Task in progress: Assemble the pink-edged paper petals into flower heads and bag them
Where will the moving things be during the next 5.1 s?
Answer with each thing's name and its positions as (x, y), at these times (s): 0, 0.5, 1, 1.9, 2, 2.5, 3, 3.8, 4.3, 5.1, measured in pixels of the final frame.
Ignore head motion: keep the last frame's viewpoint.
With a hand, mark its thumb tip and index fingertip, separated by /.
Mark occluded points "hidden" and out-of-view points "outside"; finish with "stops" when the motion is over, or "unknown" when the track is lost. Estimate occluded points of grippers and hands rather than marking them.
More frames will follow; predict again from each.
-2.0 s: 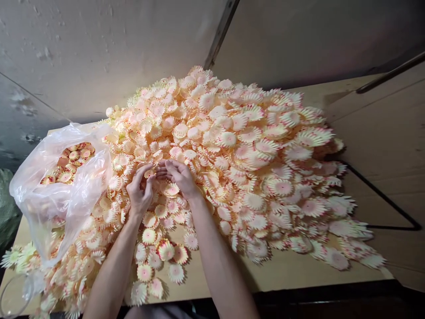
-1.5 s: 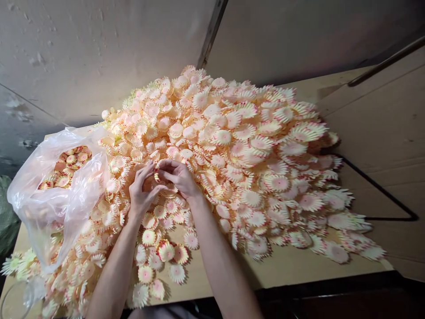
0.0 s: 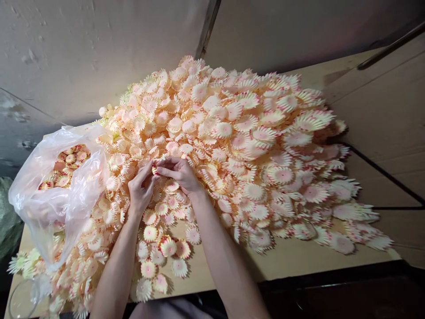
stack of pink-edged paper petals: (155, 170) (154, 169) (153, 169) (154, 171) (153, 171) (151, 175) (153, 171) (153, 173) (153, 171) (143, 168)
left hand: (157, 178)/(152, 161) (156, 176)/(155, 161) (152, 175)/(155, 163) (154, 173)/(150, 174) (150, 171)/(150, 174) (145, 169)/(147, 176) (144, 169)/(143, 171) (149, 172)/(153, 174) (147, 171)/(151, 172) (136, 170)/(140, 169)
right hand: (158, 171)/(158, 166) (158, 172)/(160, 166) (157, 174)/(158, 167) (156, 176)/(159, 169) (156, 176)/(159, 169) (158, 176)/(166, 170) (161, 174)/(168, 169) (158, 175)/(164, 170) (158, 172)/(164, 169) (167, 167)/(175, 163)

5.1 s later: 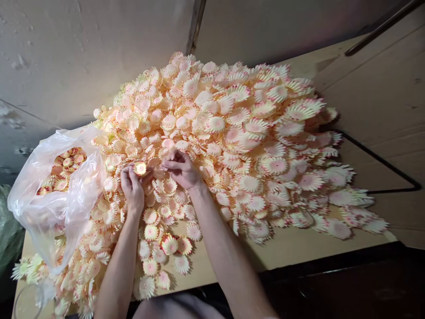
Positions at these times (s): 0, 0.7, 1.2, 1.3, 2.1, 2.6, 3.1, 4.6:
stack of pink-edged paper petals: (140, 168) (148, 167) (145, 170) (146, 170) (151, 168) (150, 170) (148, 169) (144, 173)
left hand: (133, 170)/(138, 170) (146, 172)/(148, 171) (137, 169)/(141, 172) (135, 169)/(140, 171) (145, 169)/(146, 172) (143, 169)/(144, 172) (148, 171)/(146, 171) (140, 170)/(139, 177)
right hand: (164, 166)/(172, 162) (152, 171)/(153, 173) (155, 171)/(158, 174) (155, 169)/(158, 172) (159, 163)/(159, 167) (157, 168)/(160, 173) (151, 169)/(155, 174) (148, 179)/(164, 181)

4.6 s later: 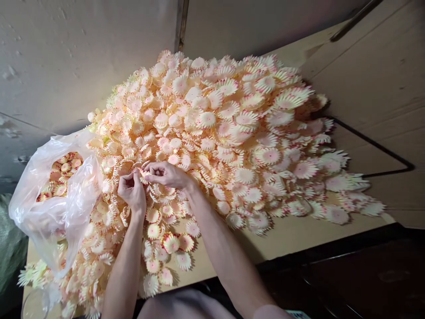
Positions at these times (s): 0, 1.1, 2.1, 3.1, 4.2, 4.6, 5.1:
left hand: (136, 170)/(135, 178) (144, 167)/(134, 166) (141, 172)/(136, 172) (145, 172)/(143, 174) (145, 173)/(137, 170) (140, 173)/(137, 168) (135, 170)/(132, 170)
right hand: (143, 179)/(159, 179) (146, 166)/(148, 166) (143, 164)/(146, 164) (142, 161)/(158, 171) (142, 170)/(144, 171) (149, 155)/(151, 160) (151, 152)/(155, 162)

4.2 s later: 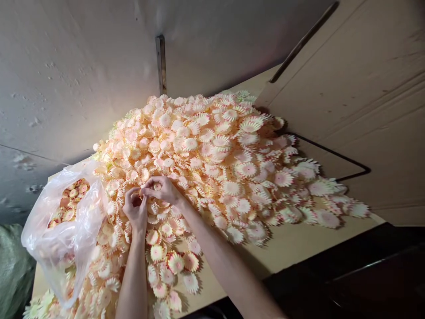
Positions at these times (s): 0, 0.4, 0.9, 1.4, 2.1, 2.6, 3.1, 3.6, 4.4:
left hand: (147, 193)/(140, 191) (142, 193)/(140, 189) (138, 191)/(135, 191) (136, 192)/(139, 205) (138, 191)/(141, 203) (144, 190)/(144, 202) (143, 192)/(143, 192) (134, 191)/(138, 207) (147, 191)/(145, 203)
right hand: (144, 191)/(145, 191) (149, 177)/(151, 181) (150, 175)/(155, 183) (143, 199)/(144, 192) (142, 196)/(141, 194) (146, 180)/(147, 183) (149, 173)/(153, 173) (144, 195)/(146, 188) (146, 181)/(148, 183)

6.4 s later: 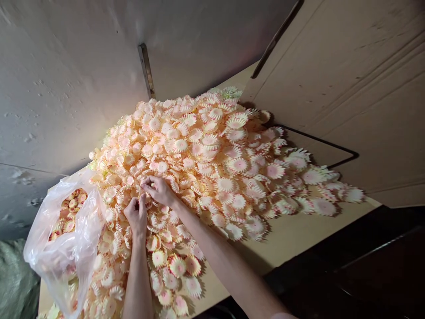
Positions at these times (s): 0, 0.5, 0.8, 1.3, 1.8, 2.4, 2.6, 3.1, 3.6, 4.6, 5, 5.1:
stack of pink-edged paper petals: (141, 195) (137, 196) (133, 199) (135, 196) (138, 196) (141, 192) (141, 194) (134, 195) (135, 199) (138, 195) stops
left hand: (143, 195)/(140, 211) (138, 196)/(138, 213) (131, 199)/(138, 205) (136, 196)/(137, 208) (136, 195)/(140, 211) (145, 195)/(143, 207) (144, 194)/(145, 207) (137, 197)/(137, 212) (133, 196)/(135, 212) (138, 194)/(138, 209) (142, 195)/(143, 209) (142, 196)/(143, 211)
right hand: (141, 186)/(142, 188) (142, 182)/(145, 185) (148, 176)/(151, 178) (141, 187)/(145, 186) (143, 200)/(136, 196) (143, 183)/(144, 185) (145, 180)/(148, 185) (148, 176)/(152, 180) (140, 205)/(137, 200) (140, 196)/(139, 192) (144, 181)/(147, 185) (144, 181)/(148, 184)

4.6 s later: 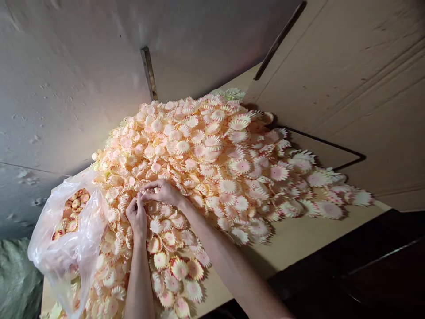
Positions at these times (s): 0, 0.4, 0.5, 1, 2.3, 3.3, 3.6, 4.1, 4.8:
left hand: (140, 195)/(139, 210) (144, 196)/(145, 210) (143, 197)/(144, 212) (142, 196)/(141, 192) (137, 194)/(140, 202) (143, 198)/(142, 200) (144, 195)/(142, 192) (139, 194)/(143, 204) (141, 195)/(141, 192)
right hand: (142, 196)/(141, 193) (146, 182)/(149, 186) (146, 182)/(149, 185) (146, 178)/(146, 178) (141, 198)/(140, 197) (151, 175)/(153, 178) (148, 178)/(149, 181) (141, 197)/(143, 195) (142, 188)/(144, 191)

